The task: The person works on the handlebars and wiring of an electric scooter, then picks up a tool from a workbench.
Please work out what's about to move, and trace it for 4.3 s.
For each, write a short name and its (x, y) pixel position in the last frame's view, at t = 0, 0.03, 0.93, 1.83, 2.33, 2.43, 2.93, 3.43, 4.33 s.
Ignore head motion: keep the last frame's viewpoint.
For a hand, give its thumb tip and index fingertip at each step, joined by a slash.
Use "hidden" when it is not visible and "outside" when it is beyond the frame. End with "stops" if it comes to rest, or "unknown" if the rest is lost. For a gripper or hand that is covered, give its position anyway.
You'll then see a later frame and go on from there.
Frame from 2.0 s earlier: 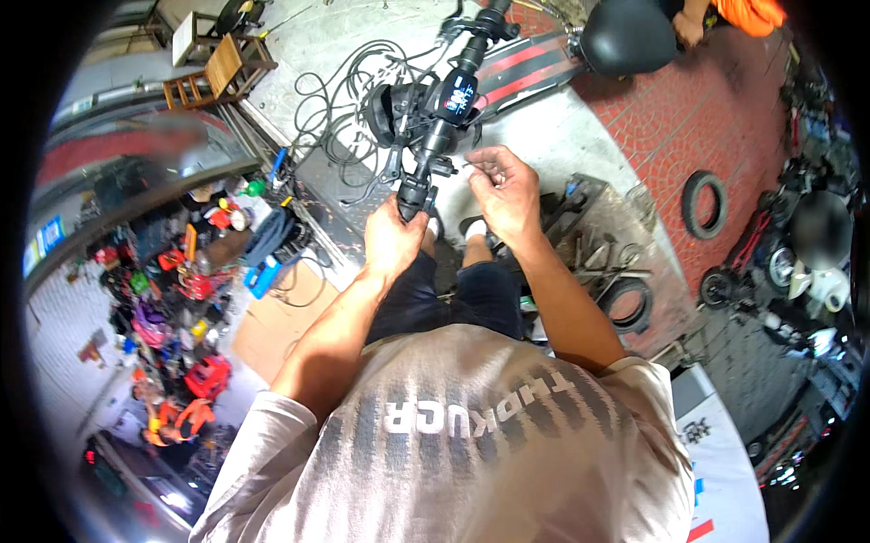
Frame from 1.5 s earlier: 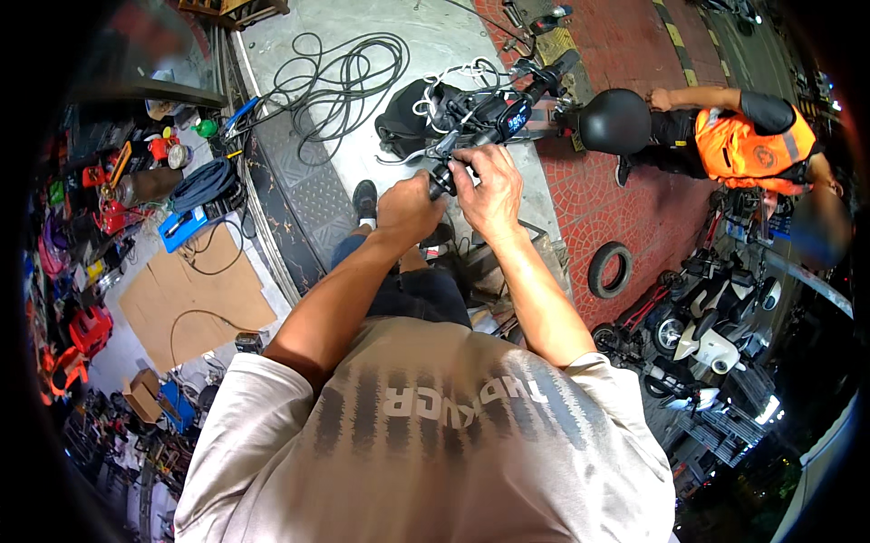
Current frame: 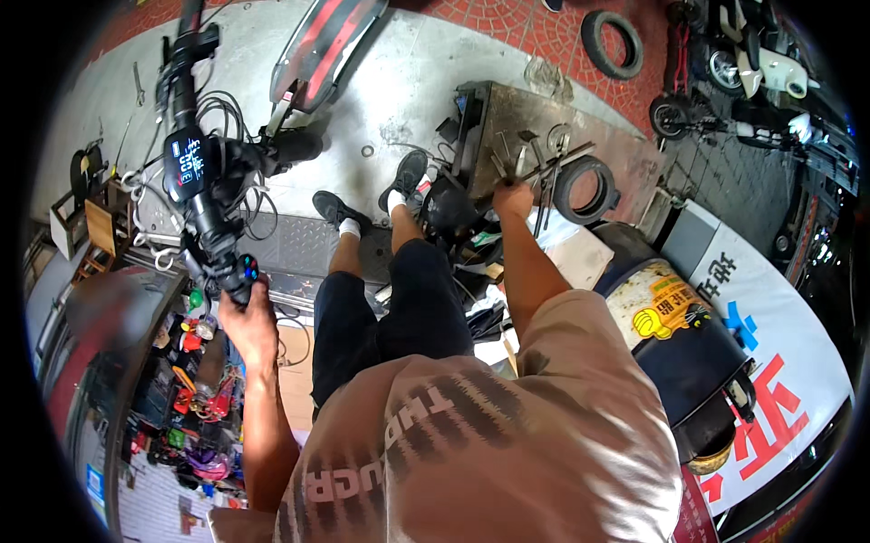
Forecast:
black electric scooter with red-striped deck: (238, 160) (238, 159) (227, 162) (226, 136) (195, 140) (192, 140) (192, 135) (183, 147) (210, 121)
small metal hex key: hidden hidden (499, 149) (225, 223) (197, 223) (194, 222) (189, 220) (187, 242) (189, 259)
left hand: (259, 280)/(256, 274) (258, 284)/(254, 277) (255, 291)/(250, 295) (232, 248)/(275, 256) (207, 231)/(261, 237) (206, 230)/(258, 235) (208, 227)/(260, 231) (241, 226)/(264, 218) (240, 211)/(270, 207)
right hand: (499, 179)/(505, 180) (502, 175)/(507, 177) (498, 146)/(510, 144) (216, 208)/(224, 213) (182, 197)/(192, 206) (179, 194)/(188, 203) (176, 203)/(185, 208) (173, 229)/(193, 239) (175, 248)/(181, 237)

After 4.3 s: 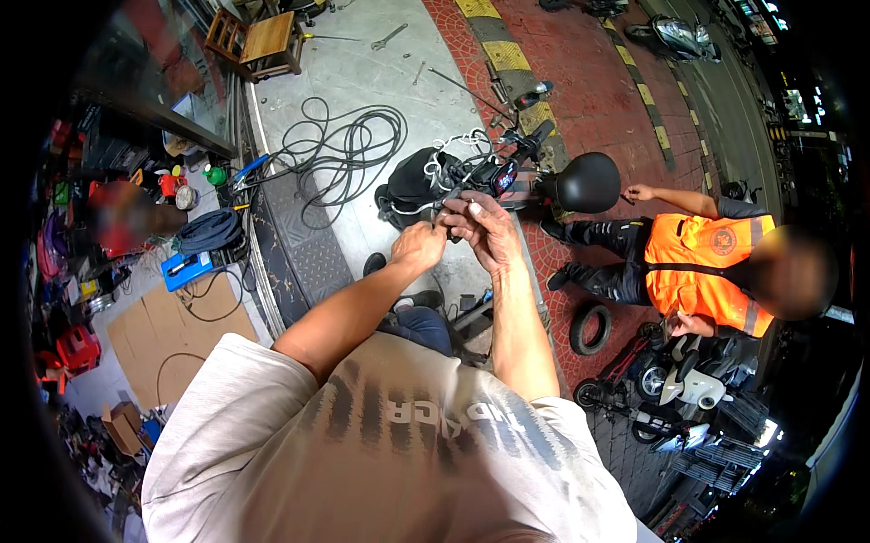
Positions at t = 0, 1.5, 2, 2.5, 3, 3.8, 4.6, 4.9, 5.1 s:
black electric scooter with red-striped deck: (487, 176) (483, 191) (486, 187) (483, 190) (483, 181) (478, 170) (476, 165) stops
small metal hex key: (453, 206) (468, 213) (468, 215) (462, 224) (463, 222) (462, 204) hidden hidden hidden
left hand: (443, 218)/(429, 233) (460, 250)/(435, 253) (461, 248)/(436, 249) (459, 252)/(439, 249) (461, 241)/(436, 243) (458, 229)/(435, 231) stops
right hand: (472, 199)/(462, 196) (469, 212)/(462, 214) (471, 221)/(471, 216) (466, 229)/(470, 224) (464, 227)/(471, 224) (463, 203)/(468, 203) (465, 196)/(467, 191) stops

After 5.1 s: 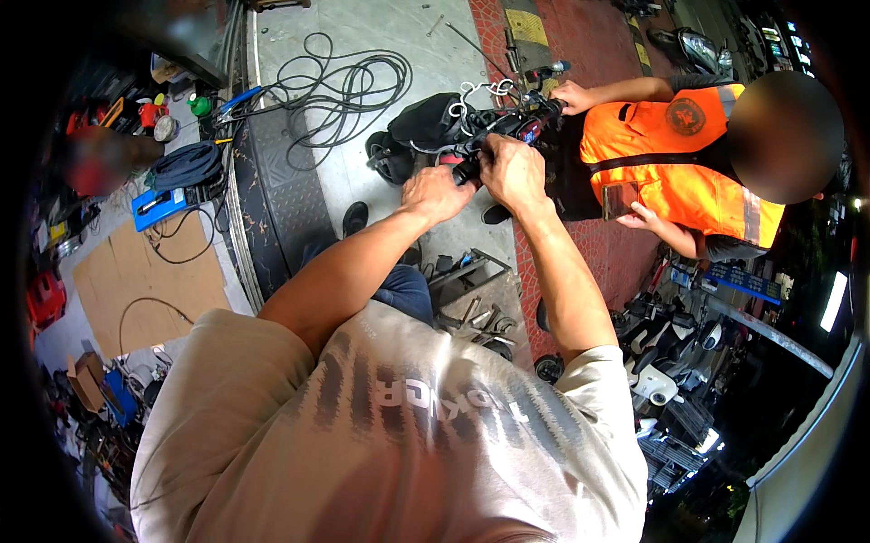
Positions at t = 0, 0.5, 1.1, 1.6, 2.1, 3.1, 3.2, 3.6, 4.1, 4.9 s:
black electric scooter with red-striped deck: (498, 125) (497, 124) (495, 124) (494, 125) (492, 123) (496, 131) (493, 130) (476, 132) (493, 130) (498, 134)
left hand: (477, 184)/(445, 185) (476, 184)/(446, 186) (473, 188)/(447, 188) (472, 193)/(448, 187) (471, 197)/(449, 189) (457, 195)/(454, 196) (458, 197)/(453, 197) (469, 196)/(457, 192) (474, 197)/(453, 192) (475, 202)/(455, 194)
right hand: (485, 154)/(493, 152) (483, 155)/(491, 152) (486, 158)/(493, 151) (484, 158)/(493, 158) (481, 159)/(488, 159) (491, 157)/(485, 156) (490, 157)/(486, 156) (497, 110)/(485, 111) (499, 160)/(504, 155) (498, 167)/(502, 162)

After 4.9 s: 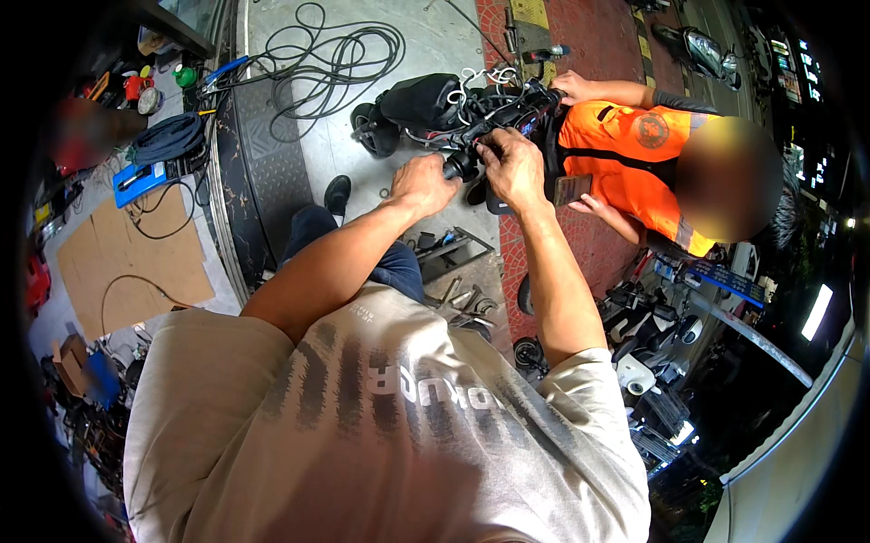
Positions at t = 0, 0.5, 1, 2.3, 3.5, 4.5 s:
small metal hex key: hidden hidden hidden hidden (465, 169) (465, 190)
left hand: (458, 183)/(438, 172) (459, 182)/(440, 173) (460, 180)/(441, 170) (460, 178)/(442, 171) (446, 151)/(440, 161) (437, 137)/(429, 150)
right hand: (484, 148)/(488, 143) (482, 150)/(487, 145) (484, 146)/(488, 140) (493, 145)/(485, 137) (473, 139)/(473, 144) (474, 177)/(474, 187)

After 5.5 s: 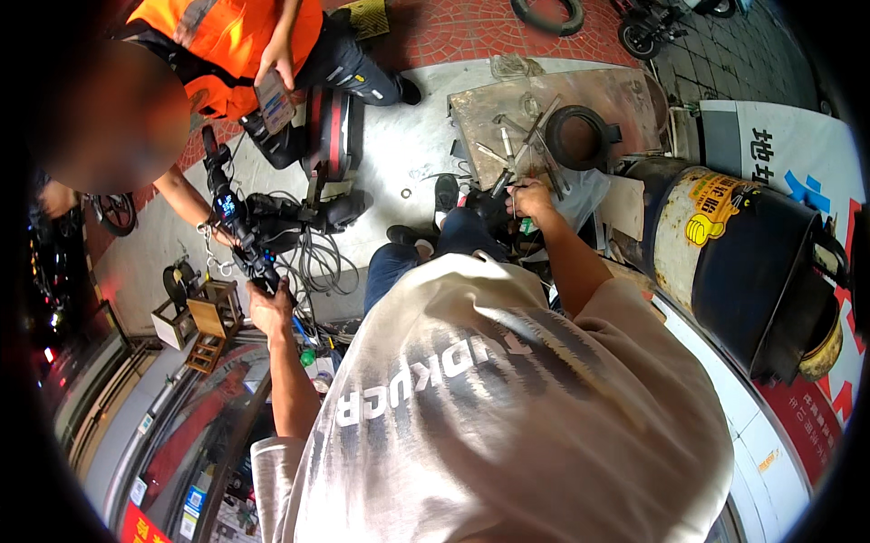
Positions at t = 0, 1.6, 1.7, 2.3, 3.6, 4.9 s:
long thin screwdriver with tan handle: (492, 155) (492, 155) (492, 155) hidden hidden (466, 523)
white tube-shaped tool: (507, 143) (502, 155) (499, 158) hidden hidden hidden
left hand: (283, 278)/(262, 285) (269, 360)/(272, 365) (283, 363)/(283, 368) (396, 271)/(393, 258) (315, 310)/(312, 314) (476, 394)/(473, 393)
right hand: (506, 188)/(507, 190) (500, 171)/(510, 168) (498, 173)/(508, 169) (418, 255)/(419, 237) (522, 288)/(520, 288) (454, 512)/(454, 508)

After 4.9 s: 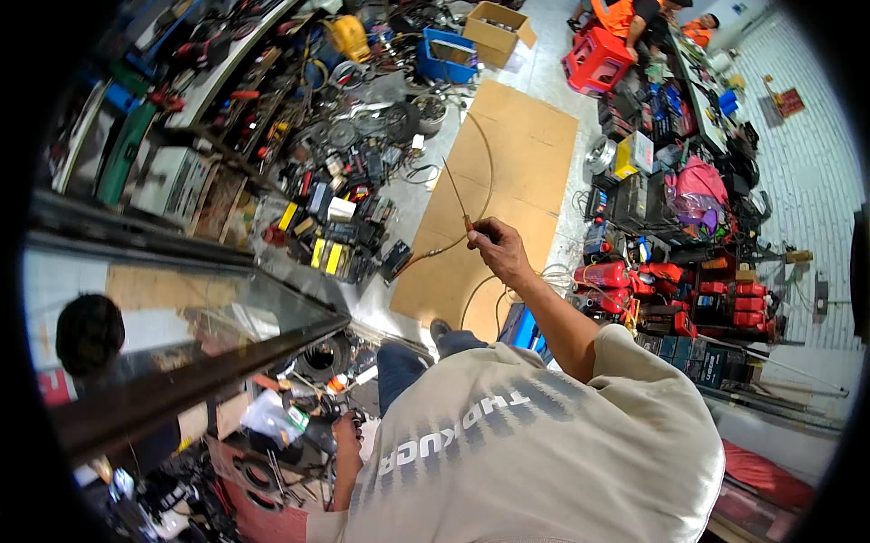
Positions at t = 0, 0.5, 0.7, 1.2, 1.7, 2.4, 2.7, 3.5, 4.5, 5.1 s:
long thin screwdriver with tan handle: (459, 201) (510, 146) (455, 130) (337, 134) (288, 123) hidden hidden hidden hidden hidden
white tube-shaped tool: hidden hidden (308, 263) hidden hidden (386, 222) (328, 143) (314, 72) (329, 32) (311, 18)
small dark metal part: hidden hidden hidden hidden hidden hidden (359, 136) (338, 78) (198, 98) (193, 103)
left hand: (352, 411)/(353, 415) (330, 314)/(329, 322) (315, 276)/(317, 284) (388, 374)/(396, 377) (445, 292)/(453, 289) (393, 219)/(408, 218) (343, 142)/(348, 139) (324, 72)/(328, 70) (205, 95)/(200, 98) (209, 96)/(192, 104)
right hand: (472, 233)/(471, 233) (502, 155)/(498, 160) (460, 146)/(459, 151) (331, 133)/(341, 135) (285, 122)/(295, 117) (369, 146)/(378, 150) (358, 126)/(366, 133) (330, 67)/(331, 82) (332, 32)/(342, 40) (313, 23)/(317, 23)

